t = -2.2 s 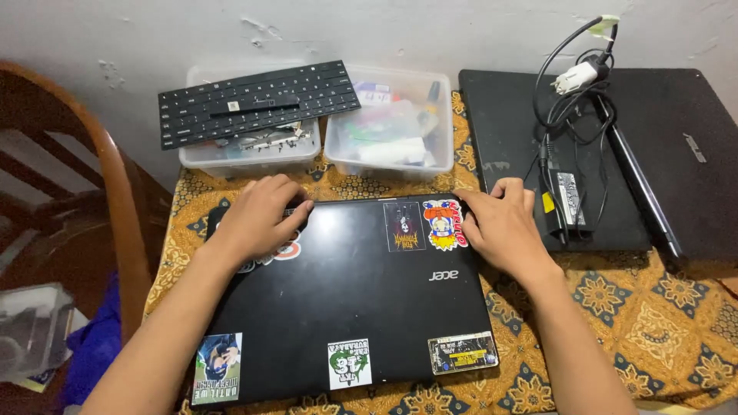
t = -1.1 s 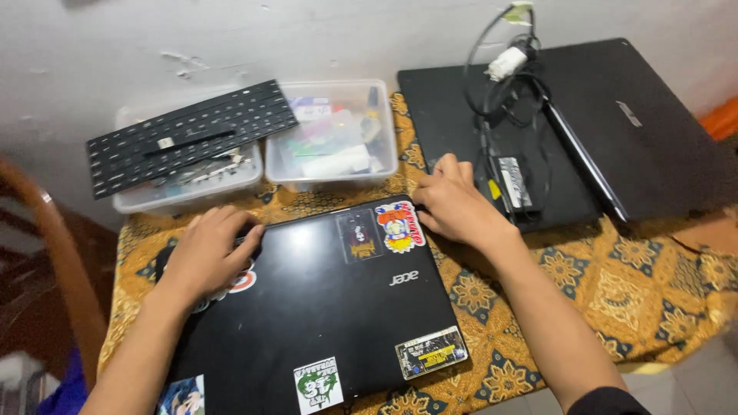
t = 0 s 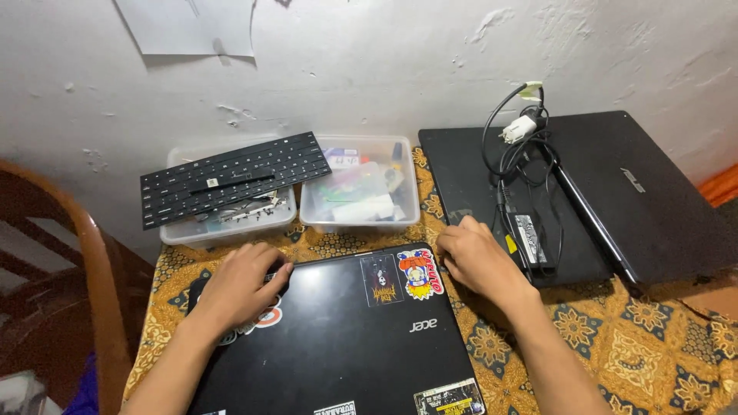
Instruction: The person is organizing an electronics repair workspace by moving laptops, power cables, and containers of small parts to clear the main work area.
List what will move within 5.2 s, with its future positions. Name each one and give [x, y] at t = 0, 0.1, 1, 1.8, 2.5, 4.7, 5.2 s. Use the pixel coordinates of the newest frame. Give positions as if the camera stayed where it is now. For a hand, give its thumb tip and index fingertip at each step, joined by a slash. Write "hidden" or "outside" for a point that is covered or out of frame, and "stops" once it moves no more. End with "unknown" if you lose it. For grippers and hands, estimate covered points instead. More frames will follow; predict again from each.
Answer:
black power adapter with cables and white plug: [526, 231] [526, 231] [531, 200] [667, 131] [655, 193] [18, 362] [55, 370]
left hand: [289, 267]/[283, 269] [289, 267]/[282, 269] [289, 264]/[281, 269] [287, 263]/[273, 276] [561, 250]/[545, 111] [48, 346]/[18, 346] [66, 372]/[32, 366]
right hand: [450, 260]/[441, 255] [449, 250]/[439, 242] [506, 217]/[526, 208] [666, 107]/[670, 127] [674, 163]/[649, 157] [514, 217]/[538, 205] [518, 220]/[540, 207]

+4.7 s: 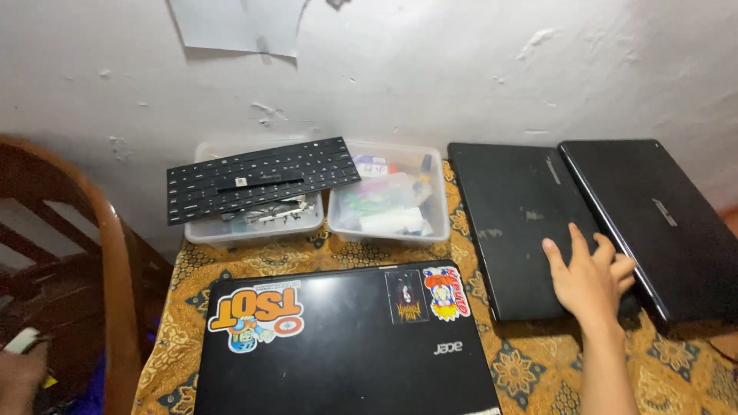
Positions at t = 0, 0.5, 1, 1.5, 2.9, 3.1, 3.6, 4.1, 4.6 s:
black power adapter with cables and white plug: [23, 344] [58, 354] [92, 334] hidden hidden hidden hidden hidden hidden
left hand: [54, 330]/[24, 327] [69, 357]/[36, 348] [115, 333]/[84, 325] [87, 204]/[79, 193] [331, 300]/[324, 268] [330, 298]/[324, 266] [329, 295]/[321, 261] [324, 288]/[313, 262] [324, 288]/[311, 262]
right hand: [548, 240]/[572, 229] [552, 243]/[574, 231] [551, 243]/[573, 230] [576, 238]/[615, 243] [463, 174]/[462, 150] [513, 150]/[540, 148] [521, 173]/[523, 154] [569, 233]/[587, 211] [498, 245]/[501, 205]

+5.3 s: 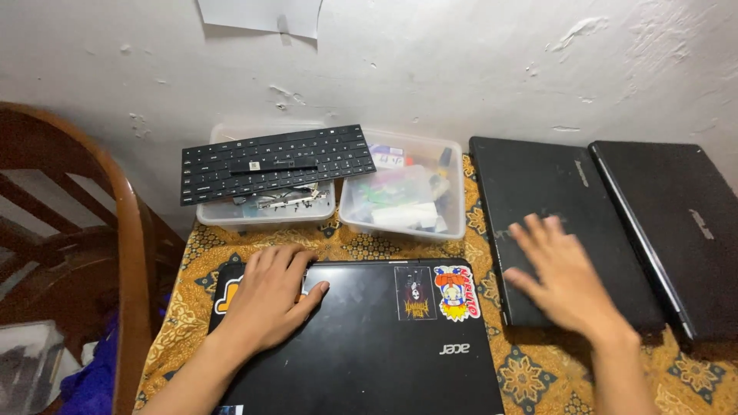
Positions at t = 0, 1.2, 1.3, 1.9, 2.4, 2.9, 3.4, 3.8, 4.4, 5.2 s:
scuffed black Lenovo laptop: [558, 228] [558, 228] [558, 228] [558, 228] [558, 228] [558, 228] [553, 228] [556, 235] [615, 241] [473, 301]
left hand: [324, 286]/[314, 261] [244, 233]/[220, 233] [262, 232]/[247, 219] [283, 222]/[283, 206] [286, 223]/[294, 211] [299, 230]/[301, 200] [378, 288]/[367, 252] [372, 287]/[358, 256] [369, 282]/[357, 253] [409, 279]/[407, 256]
right hand: [516, 268]/[523, 222] [453, 261]/[451, 221] [403, 251]/[397, 224] [336, 216]/[325, 204] [344, 224]/[326, 210] [523, 247]/[534, 212] [577, 241]/[635, 279] [598, 244]/[602, 263] [683, 270]/[661, 283] [565, 326]/[540, 313]

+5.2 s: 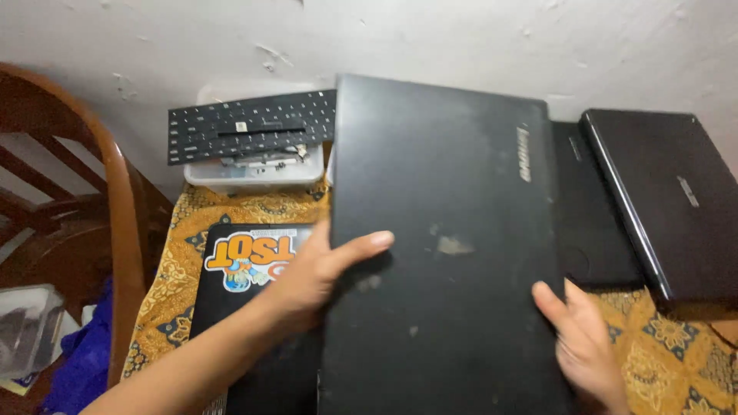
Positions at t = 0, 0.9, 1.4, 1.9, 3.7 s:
scuffed black Lenovo laptop: [447, 259] hidden hidden [30, 308] [83, 246]
right hand: [542, 289]/[519, 278] [608, 246]/[564, 234] [590, 241]/[551, 234] [592, 246]/[554, 238] [597, 253]/[560, 242]

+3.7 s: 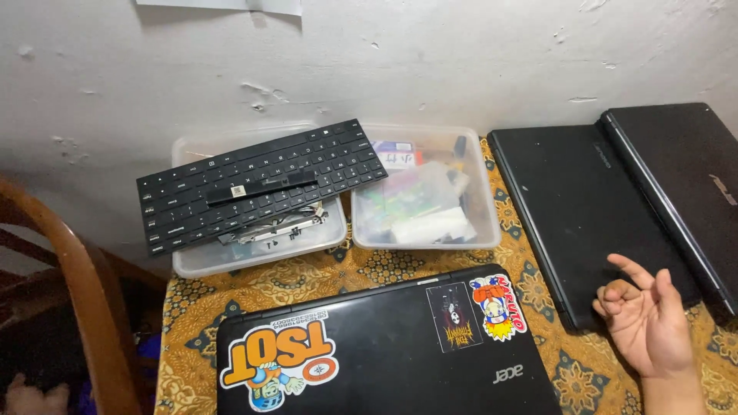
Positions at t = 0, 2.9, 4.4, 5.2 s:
scuffed black Lenovo laptop: [40, 329] [22, 354] outside outside
left hand: [75, 373]/[25, 368] [27, 363]/[18, 384] [335, 373]/[303, 320] [332, 371]/[300, 320]
right hand: [664, 269]/[612, 257] [600, 295]/[607, 241] [596, 239]/[605, 204] [472, 157]/[498, 124]

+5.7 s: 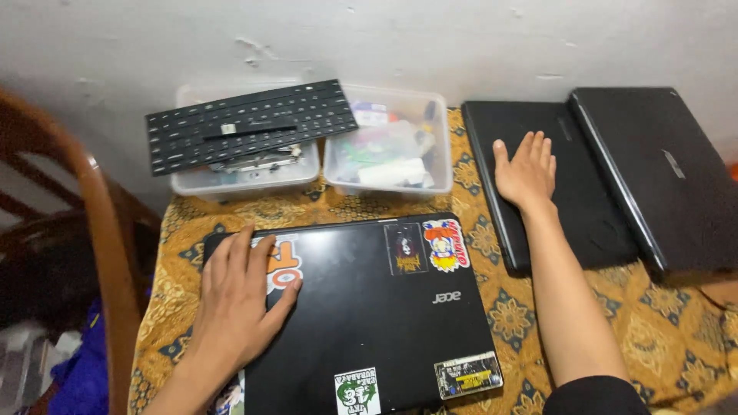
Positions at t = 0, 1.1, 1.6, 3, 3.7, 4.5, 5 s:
thin black rubber band: [601, 239] [598, 244] hidden [517, 128] stops
right hand: [499, 143]/[534, 135] [585, 237]/[593, 229] [626, 175]/[632, 164] [544, 199]/[580, 191] [516, 211]/[531, 181] [496, 324]/[488, 280] unknown

